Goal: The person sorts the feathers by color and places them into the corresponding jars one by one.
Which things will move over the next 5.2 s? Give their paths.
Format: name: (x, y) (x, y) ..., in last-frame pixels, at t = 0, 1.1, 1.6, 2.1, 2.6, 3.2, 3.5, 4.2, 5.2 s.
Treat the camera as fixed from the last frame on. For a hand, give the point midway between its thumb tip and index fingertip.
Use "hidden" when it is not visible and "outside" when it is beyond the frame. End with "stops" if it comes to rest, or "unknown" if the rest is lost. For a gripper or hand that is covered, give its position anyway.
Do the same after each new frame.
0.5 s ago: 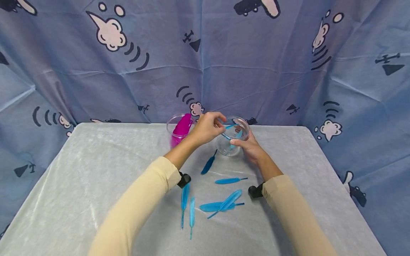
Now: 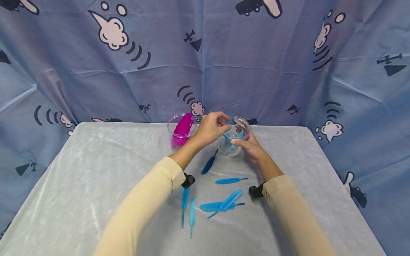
long blue feather: (185, 201) (185, 201) (185, 201) (185, 201) (184, 198) (184, 199) (189, 194) (203, 173) (216, 134)
left hand: (237, 124) (206, 163) (198, 176) (197, 180) (198, 180) (197, 177) (199, 173) (206, 156) (212, 121)

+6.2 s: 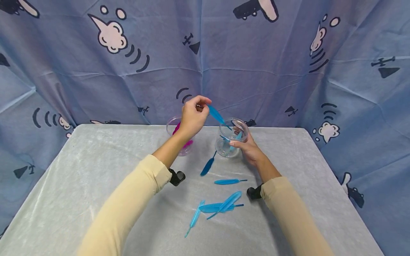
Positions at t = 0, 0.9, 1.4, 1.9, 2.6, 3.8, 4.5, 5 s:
long blue feather: (218, 117) (225, 130) (228, 135) (227, 140) hidden hidden hidden hidden
dark blue feather: (208, 165) (208, 165) (208, 165) (208, 165) (208, 165) (209, 163) (208, 157) (211, 147)
left hand: (216, 106) (228, 120) (232, 126) (232, 128) (220, 155) (214, 167) (212, 161) (216, 153)

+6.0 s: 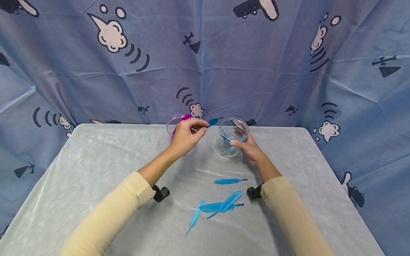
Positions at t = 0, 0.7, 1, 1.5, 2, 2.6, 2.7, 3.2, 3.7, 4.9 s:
dark blue feather: (213, 122) (224, 120) (229, 123) (233, 127) (233, 139) hidden hidden hidden hidden hidden
left hand: (214, 128) (226, 121) (231, 123) (237, 126) (237, 129) (239, 156) (237, 162) (232, 174) (229, 180) (227, 176)

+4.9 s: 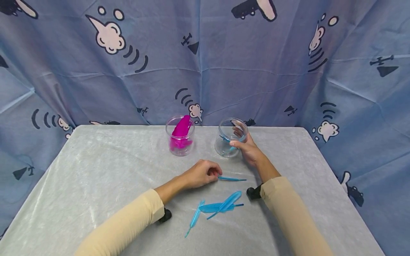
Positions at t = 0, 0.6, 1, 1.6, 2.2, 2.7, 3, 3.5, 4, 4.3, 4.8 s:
small blue feather: (231, 179) (224, 168) (221, 154) (222, 136) (224, 119) (227, 125) (229, 127) (230, 136) (230, 141) hidden hidden
left hand: (226, 177) (223, 164) (221, 150) (220, 129) (222, 114) (228, 119) (231, 122) (235, 128) (237, 131) (238, 147) (242, 178)

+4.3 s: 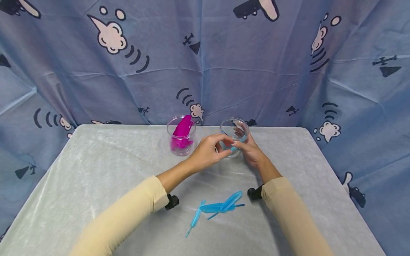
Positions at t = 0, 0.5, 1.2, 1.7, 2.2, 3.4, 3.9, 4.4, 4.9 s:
light blue feather: (227, 203) (227, 203) (227, 203) (229, 201) (230, 202) (228, 195) (226, 170) (227, 140) (228, 129)
left hand: (239, 148) (243, 178) (232, 206) (232, 208) (229, 205) (226, 191) (223, 169) (224, 140) (229, 126)

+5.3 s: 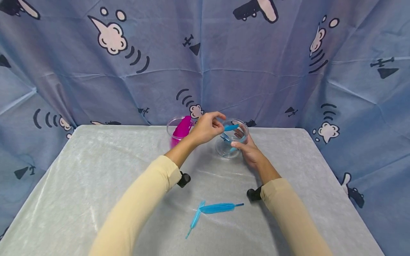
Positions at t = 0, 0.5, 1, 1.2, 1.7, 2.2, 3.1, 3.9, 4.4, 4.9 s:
light blue feather: (231, 128) (231, 128) (231, 131) (231, 138) (232, 142) hidden hidden hidden hidden hidden
left hand: (232, 125) (233, 124) (233, 127) (234, 127) (239, 143) (234, 180) (223, 206) (222, 203) (221, 203) (222, 198)

